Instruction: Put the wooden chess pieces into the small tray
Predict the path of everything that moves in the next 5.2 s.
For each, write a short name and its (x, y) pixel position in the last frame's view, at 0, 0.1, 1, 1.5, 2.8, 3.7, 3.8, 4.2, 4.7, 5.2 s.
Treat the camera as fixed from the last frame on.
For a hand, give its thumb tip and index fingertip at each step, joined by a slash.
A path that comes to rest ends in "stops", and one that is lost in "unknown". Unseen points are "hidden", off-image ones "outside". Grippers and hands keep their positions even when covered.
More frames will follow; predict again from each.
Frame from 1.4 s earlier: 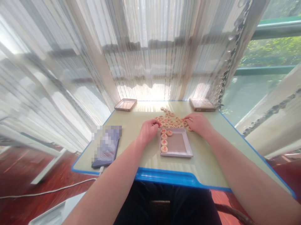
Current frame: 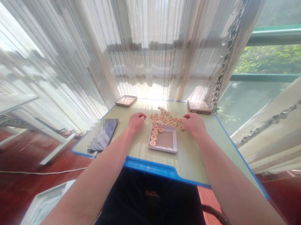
round wooden chess piece: (182, 128) (181, 128) (165, 129) hidden hidden (168, 145) stops
left hand: (142, 118)/(146, 119) (142, 118)/(146, 119) (145, 120)/(149, 122) (145, 120)/(150, 122) (151, 118)/(152, 115) (154, 121)/(156, 121) (152, 120)/(155, 120) (152, 120)/(155, 121) stops
right hand: (184, 121)/(183, 119) (183, 124)/(182, 123) (165, 130)/(163, 127) (161, 130)/(160, 128) (164, 127)/(162, 123) (162, 136)/(164, 135) (159, 136)/(164, 134) (163, 133)/(164, 132) (160, 129)/(161, 127) (163, 130)/(163, 128)

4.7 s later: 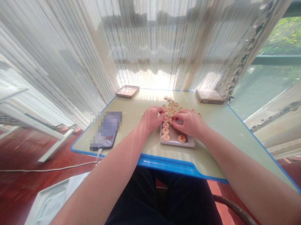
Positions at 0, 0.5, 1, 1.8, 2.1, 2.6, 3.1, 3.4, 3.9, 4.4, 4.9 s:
round wooden chess piece: (182, 138) (182, 138) (180, 137) (176, 133) (172, 129) stops
right hand: (172, 122)/(172, 119) (175, 122)/(174, 119) (183, 138)/(182, 137) (179, 133)/(178, 133) (175, 130)/(174, 131) (174, 127)/(174, 128) (179, 121)/(176, 119) (194, 111)/(192, 109) (191, 112)/(192, 109) (194, 111)/(193, 107) (197, 109)/(196, 109)

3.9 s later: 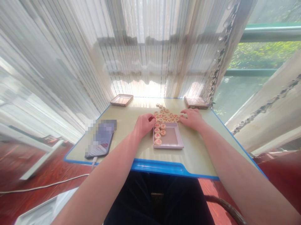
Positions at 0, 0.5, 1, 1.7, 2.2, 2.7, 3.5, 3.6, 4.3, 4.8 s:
round wooden chess piece: hidden hidden (184, 115) (180, 115) (163, 130) stops
right hand: (180, 117)/(181, 114) (182, 117)/(182, 113) (185, 115)/(185, 114) (180, 116)/(181, 115) (163, 133)/(163, 130) (163, 133)/(163, 129) (163, 133)/(164, 131) (163, 133)/(164, 131) (180, 116)/(176, 115) (180, 117)/(180, 115)

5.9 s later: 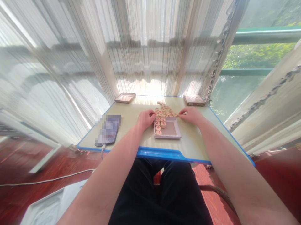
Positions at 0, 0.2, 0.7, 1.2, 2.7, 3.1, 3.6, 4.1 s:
round wooden chess piece: (178, 115) (179, 114) (166, 131) stops
round wooden chess piece: hidden hidden hidden hidden hidden (153, 114) (164, 114) (163, 114)
left hand: (154, 115)/(156, 115) (153, 115)/(156, 115) (154, 115)/(156, 116) (154, 115)/(156, 115) (151, 115)/(156, 113) (152, 113)/(152, 114) (164, 115)/(161, 112) (164, 112)/(164, 115)
right hand: (181, 116)/(180, 115) (178, 115)/(179, 115) (168, 132)/(169, 131) (167, 131)/(168, 131) (172, 116)/(171, 117) (172, 116)/(171, 117) (167, 117)/(165, 113) (166, 118)/(165, 114)

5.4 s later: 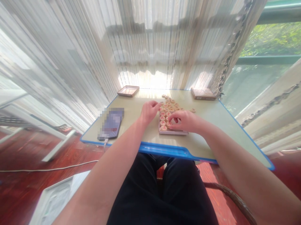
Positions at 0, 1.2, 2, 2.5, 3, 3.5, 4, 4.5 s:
round wooden chess piece: hidden (164, 106) (171, 110) (177, 121) (177, 128) (174, 129) (171, 129) (170, 129)
left hand: (161, 103)/(160, 109) (165, 108)/(164, 102) (170, 112)/(171, 106) (161, 106)/(164, 107) (158, 105)/(160, 106) stops
right hand: (171, 126)/(170, 124) (173, 116)/(172, 114) (172, 113)/(171, 110) (177, 123)/(177, 121) (179, 128)/(178, 127) (176, 130)/(177, 129) (174, 128)/(176, 127) (173, 129)/(176, 127)

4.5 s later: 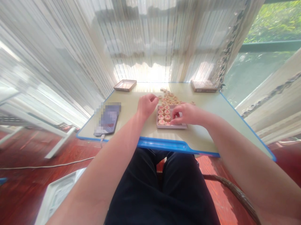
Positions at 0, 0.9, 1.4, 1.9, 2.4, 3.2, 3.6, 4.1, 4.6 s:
round wooden chess piece: hidden (166, 96) (165, 98) (176, 114) (170, 120) (166, 123) stops
left hand: (156, 99)/(158, 101) (161, 99)/(165, 103) (157, 98)/(161, 101) (157, 99)/(161, 99) (152, 113)/(156, 111) (161, 124)/(165, 124) (162, 123)/(164, 123) (160, 119)/(161, 120) (153, 113)/(156, 108)
right hand: (172, 123)/(174, 122) (166, 99)/(166, 99) (165, 100)/(165, 100) (177, 117)/(174, 115) (172, 124)/(170, 124) (169, 125)/(167, 124) (169, 125)/(167, 122) (170, 124)/(168, 122) (172, 129)/(173, 103)

